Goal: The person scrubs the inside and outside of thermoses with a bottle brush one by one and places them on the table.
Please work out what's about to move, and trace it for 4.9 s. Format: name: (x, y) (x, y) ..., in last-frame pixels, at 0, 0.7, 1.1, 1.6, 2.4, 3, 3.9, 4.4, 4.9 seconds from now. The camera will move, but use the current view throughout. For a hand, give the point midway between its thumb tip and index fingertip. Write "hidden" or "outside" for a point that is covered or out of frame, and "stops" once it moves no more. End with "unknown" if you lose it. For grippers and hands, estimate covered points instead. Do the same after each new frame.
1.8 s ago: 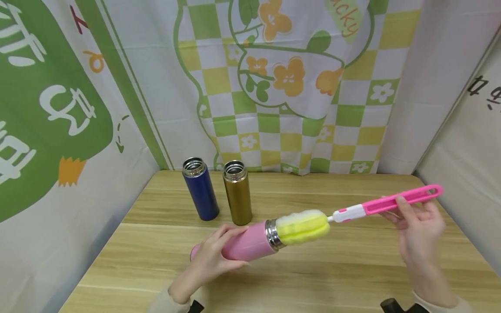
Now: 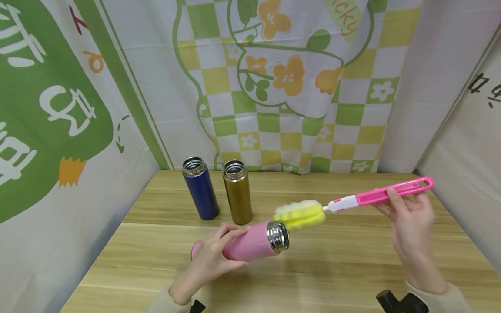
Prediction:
pink thermos: (243, 244) (245, 246) (242, 241) (238, 237) (242, 236) (251, 242) (264, 243) (264, 234) (263, 227)
yellow sponge bottle brush with pink handle: (352, 202) (343, 202) (343, 210) (347, 218) (358, 210) (352, 202) (335, 181) (325, 198) (315, 217)
left hand: (242, 244) (247, 246) (244, 240) (240, 236) (235, 224) (235, 217) (248, 215) (247, 207) (245, 200)
right hand: (383, 186) (378, 187) (377, 190) (378, 193) (391, 193) (385, 189) (366, 159) (352, 167) (336, 179)

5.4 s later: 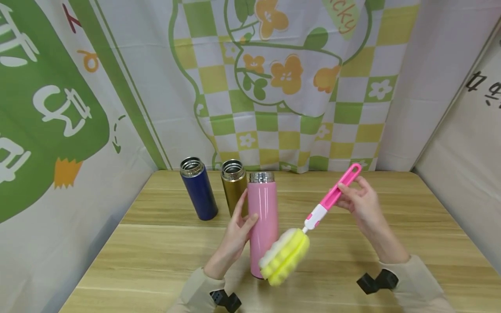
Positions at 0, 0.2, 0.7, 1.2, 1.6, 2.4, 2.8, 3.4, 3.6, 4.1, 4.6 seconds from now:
pink thermos: (264, 226) (264, 229) (265, 238) (265, 243) (265, 241) (265, 231) (263, 232) (260, 235) (259, 235) (259, 236) (264, 241)
yellow sponge bottle brush with pink handle: (313, 220) (316, 212) (327, 189) (337, 178) (334, 184) (320, 224) (321, 218) (327, 214) (327, 214) (330, 207) (336, 181)
left hand: (245, 200) (247, 202) (248, 210) (249, 214) (248, 211) (247, 202) (245, 204) (245, 207) (243, 206) (246, 211) (250, 216)
right hand: (332, 180) (338, 174) (356, 161) (367, 155) (364, 158) (337, 182) (341, 178) (350, 178) (351, 178) (357, 176) (367, 161)

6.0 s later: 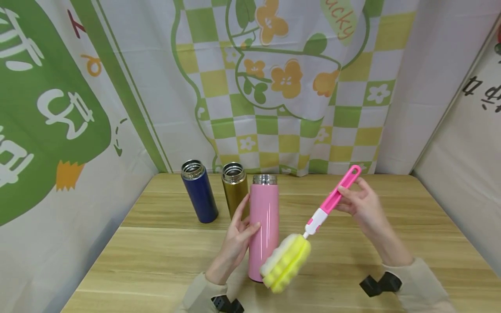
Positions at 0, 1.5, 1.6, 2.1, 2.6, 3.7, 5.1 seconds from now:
pink thermos: (264, 230) (263, 244) (263, 245) (262, 245) (259, 241) (264, 241) (262, 227)
yellow sponge bottle brush with pink handle: (313, 224) (332, 192) (333, 190) (333, 187) (343, 190) (344, 185) (323, 220)
left hand: (248, 207) (250, 219) (249, 219) (253, 222) (244, 216) (250, 218) (243, 207)
right hand: (331, 183) (361, 165) (363, 164) (364, 165) (373, 172) (374, 167) (343, 185)

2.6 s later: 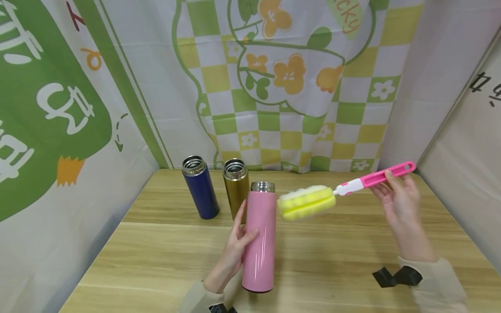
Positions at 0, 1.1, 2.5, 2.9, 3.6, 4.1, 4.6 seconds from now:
pink thermos: (260, 238) (265, 239) (263, 225) (265, 228) (268, 237) (267, 243) (265, 244)
yellow sponge bottle brush with pink handle: (346, 188) (347, 183) (325, 218) (321, 227) (328, 201) (334, 187) (338, 182)
left hand: (245, 213) (251, 215) (245, 204) (247, 206) (252, 213) (252, 218) (257, 222)
right hand: (377, 170) (378, 165) (346, 183) (340, 186) (354, 169) (364, 161) (371, 162)

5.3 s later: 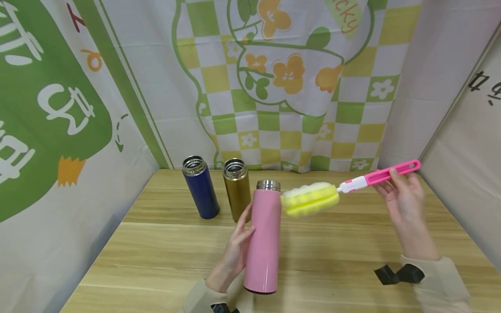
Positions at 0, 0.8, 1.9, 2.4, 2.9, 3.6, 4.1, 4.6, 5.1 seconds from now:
pink thermos: (264, 237) (265, 238) (262, 230) (263, 235) (263, 237) (256, 219) (252, 201) (251, 194) (254, 196)
yellow sponge bottle brush with pink handle: (350, 186) (339, 189) (323, 228) (331, 197) (340, 185) (348, 191) (350, 199) (343, 208) (338, 205)
left hand: (248, 213) (251, 215) (246, 209) (248, 213) (247, 215) (239, 201) (233, 186) (231, 180) (234, 182)
right hand: (383, 168) (370, 165) (340, 186) (359, 169) (371, 165) (380, 168) (378, 173) (366, 180) (361, 178)

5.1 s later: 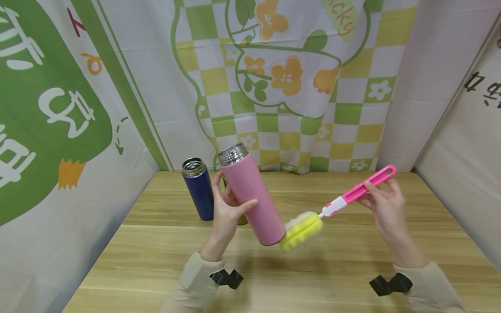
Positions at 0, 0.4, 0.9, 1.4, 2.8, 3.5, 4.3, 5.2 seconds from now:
pink thermos: (253, 197) (254, 194) (253, 193) (251, 195) (270, 190) (276, 192) (277, 193) (277, 196)
yellow sponge bottle brush with pink handle: (337, 205) (329, 206) (316, 215) (320, 218) (358, 226) (353, 233) (348, 234) (335, 238)
left hand: (234, 183) (234, 183) (232, 183) (231, 185) (258, 184) (266, 185) (268, 187) (264, 193)
right hand: (359, 178) (351, 182) (340, 188) (344, 190) (381, 204) (377, 210) (371, 212) (356, 214)

